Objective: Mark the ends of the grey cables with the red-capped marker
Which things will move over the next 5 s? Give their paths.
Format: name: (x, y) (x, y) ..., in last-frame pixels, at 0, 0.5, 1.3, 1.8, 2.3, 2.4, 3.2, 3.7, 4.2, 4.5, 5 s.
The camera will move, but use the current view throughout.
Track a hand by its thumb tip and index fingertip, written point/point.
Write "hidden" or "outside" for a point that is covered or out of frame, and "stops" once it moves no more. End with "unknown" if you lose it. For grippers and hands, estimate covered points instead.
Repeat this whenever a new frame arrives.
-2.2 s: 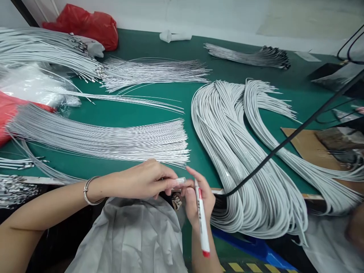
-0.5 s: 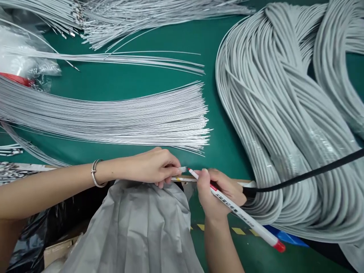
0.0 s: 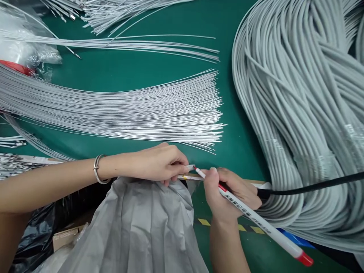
white marker with red cap: (250, 215) (252, 217) (220, 244) (229, 224) (239, 202) (234, 193) (235, 197) (245, 214) (267, 235) (270, 230) (281, 236)
small bunch of thin grey cables: (188, 168) (189, 168) (119, 157) hidden outside outside (104, 39) hidden hidden hidden hidden
small bunch of thin grey cables: hidden hidden hidden hidden hidden hidden hidden hidden hidden (134, 104) (121, 94)
right hand: (208, 168)/(204, 184) (206, 171)/(204, 190) (185, 183)/(178, 190) unknown

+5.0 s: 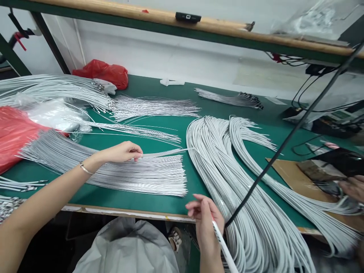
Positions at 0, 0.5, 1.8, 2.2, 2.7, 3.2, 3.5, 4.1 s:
white marker with red cap: (222, 244) (205, 233) (207, 244) (206, 244) (203, 242) (200, 244) (202, 245) (199, 243)
small bunch of thin grey cables: (136, 157) (144, 193) (173, 208) stops
left hand: (144, 156)/(139, 162) (139, 198)/(141, 199) (177, 213)/(169, 217) (177, 210)/(172, 213) (176, 210)/(171, 215) stops
right hand: (203, 197)/(193, 195) (186, 190)/(178, 195) (177, 205)/(179, 221) (180, 202)/(181, 224) (177, 204)/(177, 220) (177, 204)/(177, 220) (176, 206)/(177, 223) (175, 202)/(177, 222)

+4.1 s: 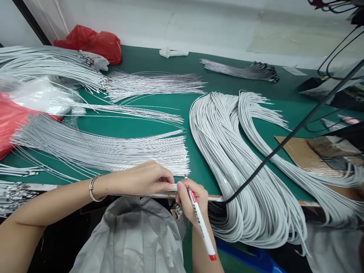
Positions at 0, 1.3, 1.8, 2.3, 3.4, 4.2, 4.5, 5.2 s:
white marker with red cap: (201, 219) hidden hidden hidden (194, 233) (208, 226) (202, 230) (213, 218)
small bunch of thin grey cables: (174, 187) (177, 181) (171, 187) (165, 192) (181, 181) (184, 179) (185, 180) (173, 183)

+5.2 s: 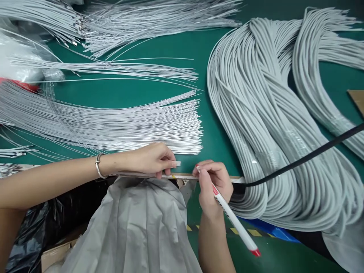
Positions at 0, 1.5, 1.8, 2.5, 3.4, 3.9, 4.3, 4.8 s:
white marker with red cap: (229, 212) (225, 198) (231, 222) (206, 209) (218, 192) (234, 198) (238, 208) (212, 189)
small bunch of thin grey cables: (176, 164) (176, 165) (184, 167) (181, 194) (94, 69) (100, 68) hidden hidden
small bunch of thin grey cables: (159, 103) (159, 103) (159, 103) (159, 103) (159, 103) (159, 103) (134, 110) (125, 141)
left hand: (183, 168)/(169, 176) (181, 167)/(170, 177) (185, 171)/(176, 185) (193, 221)/(193, 155) (106, 60)/(108, 66) (129, 79)/(127, 83) (139, 109)/(135, 114) (119, 137)/(112, 149)
right hand: (203, 170)/(201, 171) (186, 165)/(187, 177) (216, 175)/(202, 168) (194, 187)/(179, 187) (196, 173)/(184, 157) (209, 173)/(199, 158) (212, 178)/(202, 163) (195, 169)/(177, 141)

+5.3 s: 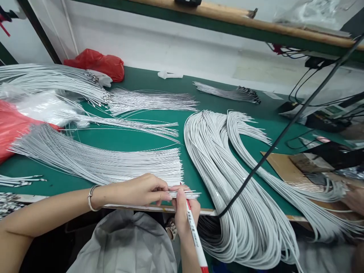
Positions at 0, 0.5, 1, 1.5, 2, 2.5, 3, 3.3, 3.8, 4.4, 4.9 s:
white marker with red cap: (194, 231) (180, 234) (199, 235) (201, 237) (197, 237) (195, 230) (194, 231) (195, 232) (197, 235) (194, 235) (198, 232)
small bunch of thin grey cables: (169, 194) (170, 189) (171, 196) (169, 201) (170, 199) (168, 191) stops
left hand: (174, 198)/(160, 207) (173, 192)/(160, 204) (169, 197)/(157, 209) (169, 202)/(162, 210) (173, 201)/(166, 203) (173, 192)/(167, 194) (173, 193)/(166, 195) (172, 195)/(164, 200) (174, 194)/(166, 201) stops
right hand: (178, 189)/(167, 191) (178, 195)/(184, 176) (177, 199)/(176, 205) (173, 196)/(178, 214) (174, 194)/(178, 211) (175, 189)/(178, 208) (174, 192)/(176, 207) stops

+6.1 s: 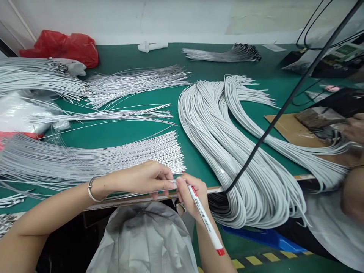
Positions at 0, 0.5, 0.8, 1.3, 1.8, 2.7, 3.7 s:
white marker with red cap: (205, 218) (204, 219) (205, 216) (208, 197) (202, 196) (163, 188) (207, 198)
small bunch of thin grey cables: (172, 184) (169, 186) (168, 183) (170, 170) (170, 168) (159, 144) (170, 171)
left hand: (178, 186)/(171, 193) (177, 194)/(166, 199) (167, 190)/(152, 194) (173, 172)/(160, 180) (172, 171)/(161, 181) (163, 147)/(162, 155) (170, 177)/(164, 186)
right hand: (176, 178)/(181, 197) (176, 180)/(181, 198) (178, 177)/(183, 195) (183, 165)/(186, 177) (177, 163)/(172, 167) (161, 171)/(163, 178) (178, 164)/(183, 179)

